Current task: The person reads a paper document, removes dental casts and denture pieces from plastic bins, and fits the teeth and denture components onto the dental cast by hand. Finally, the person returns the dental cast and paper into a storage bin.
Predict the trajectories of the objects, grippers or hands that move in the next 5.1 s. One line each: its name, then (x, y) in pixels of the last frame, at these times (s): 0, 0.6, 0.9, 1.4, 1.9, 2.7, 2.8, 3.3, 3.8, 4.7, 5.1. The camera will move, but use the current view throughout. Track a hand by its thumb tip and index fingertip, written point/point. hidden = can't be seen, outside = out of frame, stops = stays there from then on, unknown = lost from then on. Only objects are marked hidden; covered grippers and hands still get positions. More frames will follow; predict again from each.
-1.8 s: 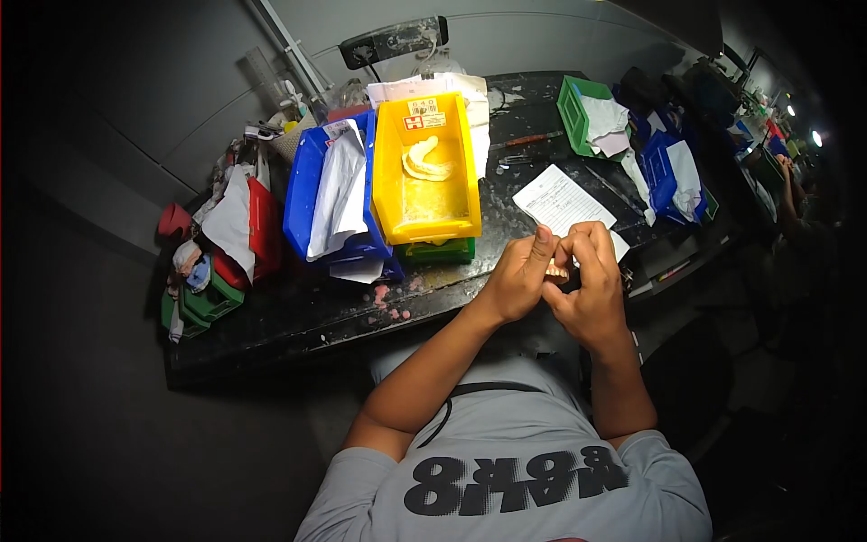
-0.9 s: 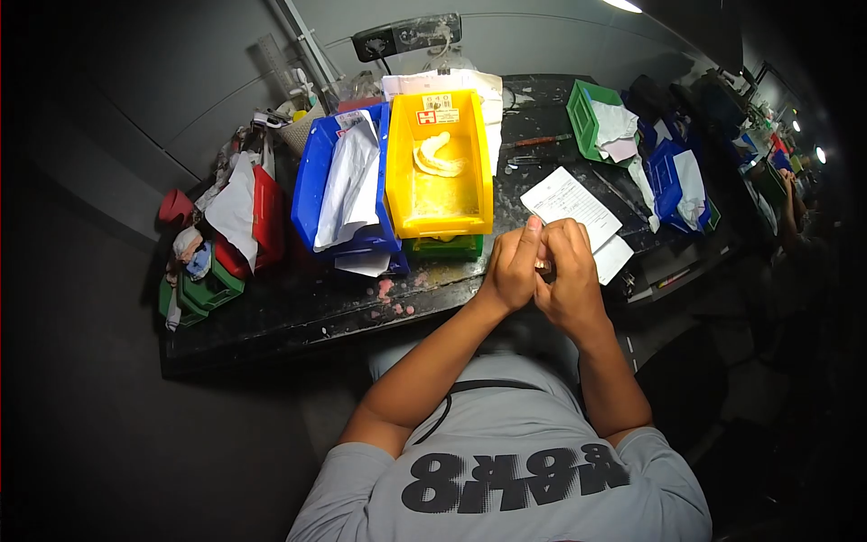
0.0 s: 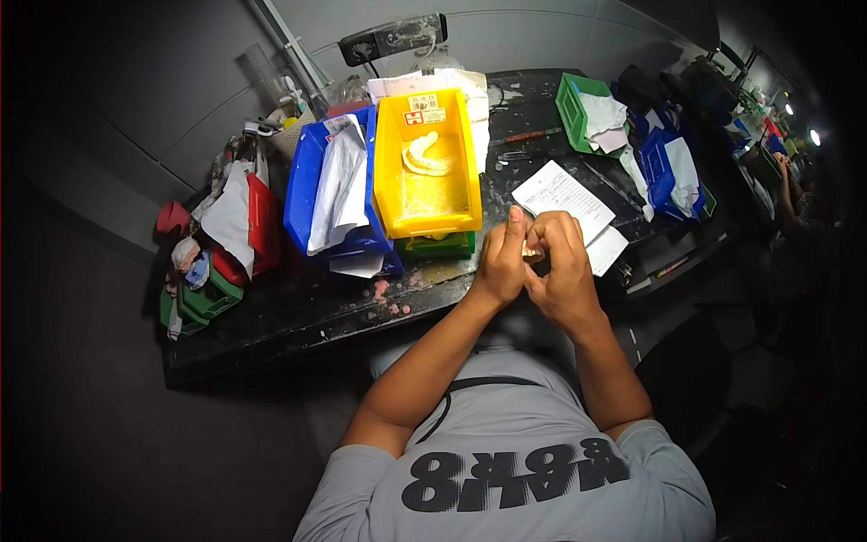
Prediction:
dental cast with pink denture: (530, 252) (512, 232) (515, 236) (515, 235) (519, 236) (525, 251) (526, 251) (531, 248) stops
white paper document: (568, 206) (567, 212) (559, 218) (555, 224) (555, 217) stops
left hand: (510, 204)/(532, 245) (527, 200)/(529, 221) (523, 202)/(529, 225) (525, 199)/(522, 201) (525, 197)/(524, 201) (517, 209)/(537, 238) (518, 208)/(537, 238) (503, 201)/(535, 229) (478, 198)/(529, 218) (478, 197)/(530, 220) (497, 197)/(531, 219)
right hand: (527, 258)/(535, 237) (614, 231)/(603, 196) (599, 214)/(593, 203) (588, 188)/(591, 181) (567, 176)/(573, 160) (569, 175)/(573, 171) stops

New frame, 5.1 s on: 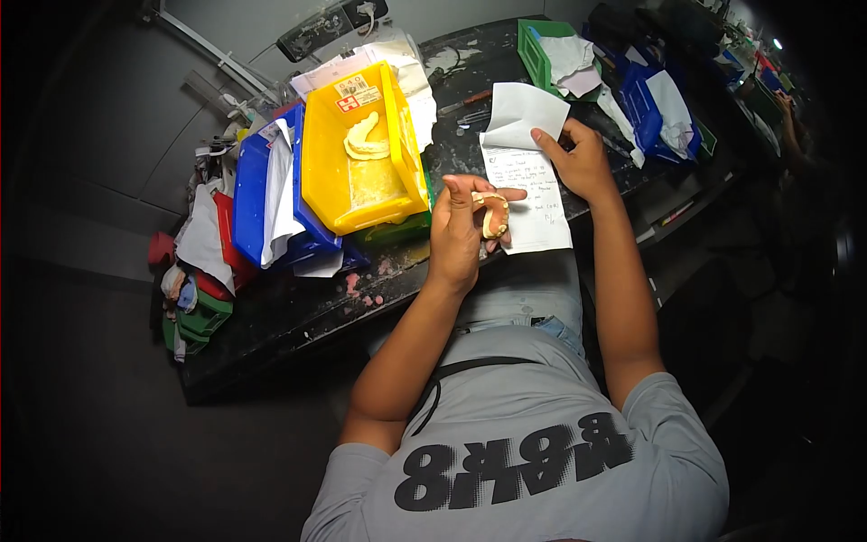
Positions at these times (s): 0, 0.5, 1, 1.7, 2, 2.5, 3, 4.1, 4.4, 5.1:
dental cast with pink denture: (493, 213) (498, 212) (502, 235) (504, 245) (514, 247) (514, 290) (497, 243) (491, 232) (487, 229) (486, 225)
left hand: (441, 170)/(491, 186) (526, 224)/(510, 183) (544, 267)/(518, 205) (542, 291)/(523, 209) (469, 203)/(515, 187) (442, 210)/(540, 221) (475, 189)/(517, 217) (480, 199)/(506, 201) (481, 198)/(499, 199) (482, 194)/(491, 202)

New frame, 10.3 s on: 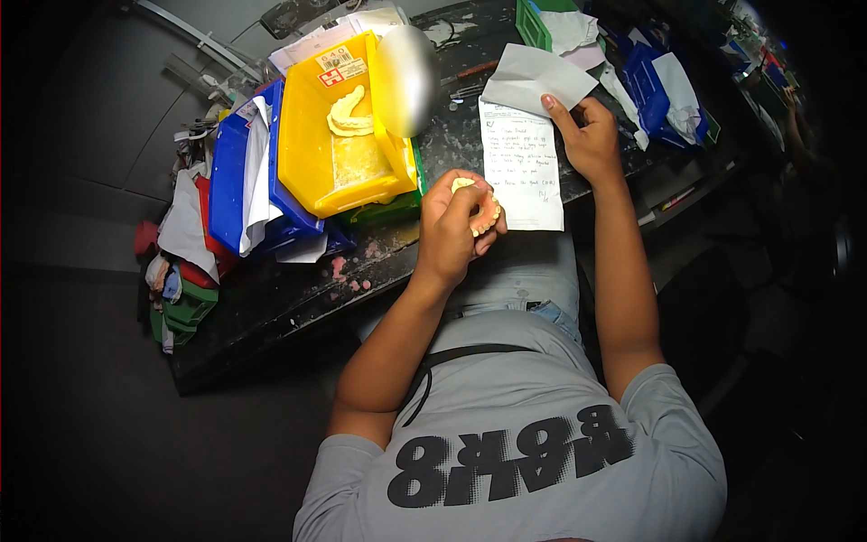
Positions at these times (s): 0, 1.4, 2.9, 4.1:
white paper document: (523, 142) (518, 125) stops
left hand: (477, 177)/(487, 185) (493, 184)/(497, 192) stops
right hand: (545, 97)/(554, 101) (524, 53)/(545, 71) (536, 60)/(543, 63) (539, 57)/(554, 74)

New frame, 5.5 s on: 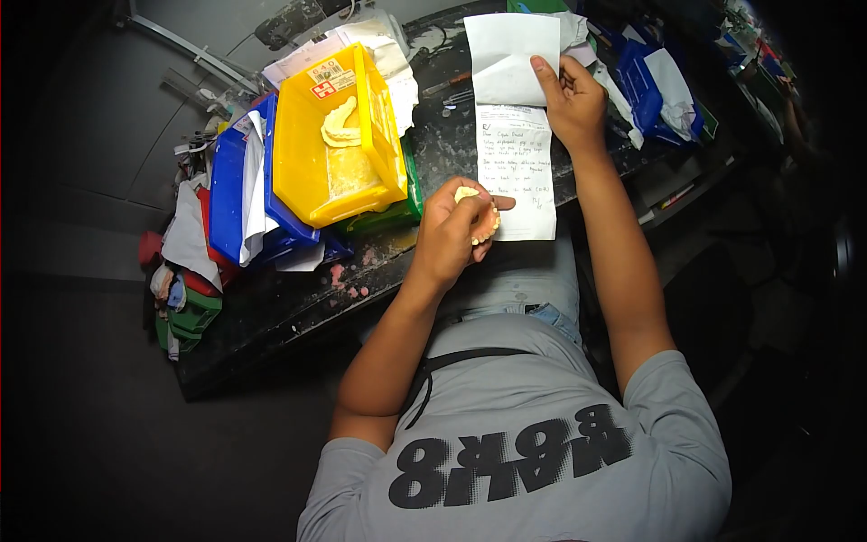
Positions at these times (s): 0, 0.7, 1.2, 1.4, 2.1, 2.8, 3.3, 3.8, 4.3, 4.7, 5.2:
dental cast with pink denture: (484, 217) (484, 216) (481, 217) (477, 224) (476, 218) (478, 256) (470, 251) (496, 269) (493, 255) (489, 254) (497, 254)
white paper document: (515, 130) (512, 142) (512, 144) (508, 156) stops
left hand: (483, 192)/(489, 198) (483, 190)/(490, 197) (481, 193)/(488, 196) (455, 185)/(487, 201) (452, 172)/(491, 167) (432, 179)/(504, 242) (440, 180)/(512, 234) (375, 259)/(525, 246) (451, 300)/(503, 247) (444, 303)/(497, 260) (467, 294)/(501, 264)
right hand: (533, 59)/(542, 71) (529, 62)/(534, 63) (558, 55)/(548, 59) (599, 60)/(576, 60) (500, 181)/(499, 167) (503, 239)/(499, 210) (493, 257)/(489, 220) (531, 266)/(539, 210) (528, 272)/(556, 215) (524, 271)/(553, 218) (520, 281)/(557, 226)

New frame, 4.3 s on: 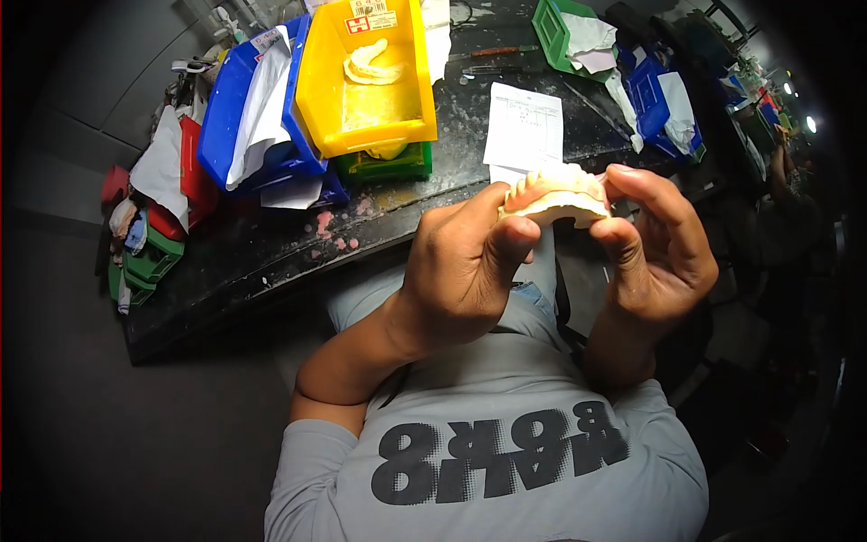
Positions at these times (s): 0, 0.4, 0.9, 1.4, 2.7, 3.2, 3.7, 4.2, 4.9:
dental cast with pink denture: (555, 195) (553, 193) (558, 195) (562, 202) (530, 195) (507, 186) (504, 180) (518, 188) (473, 184)
left hand: (531, 223)/(544, 199) (527, 224)/(538, 210) (533, 227)/(539, 216) (531, 206)/(544, 213) (516, 169)/(536, 198) (531, 180)/(530, 185) (530, 178)/(518, 179) (492, 144)/(534, 175) (442, 134)/(536, 163)
right hand: (589, 216)/(621, 167) (585, 214)/(620, 169) (584, 222)/(624, 176) (578, 234)/(624, 186) (540, 218)/(570, 177) (532, 225)/(562, 194) (533, 206)/(551, 185) (534, 185)/(560, 144) (378, 74)/(369, 51)

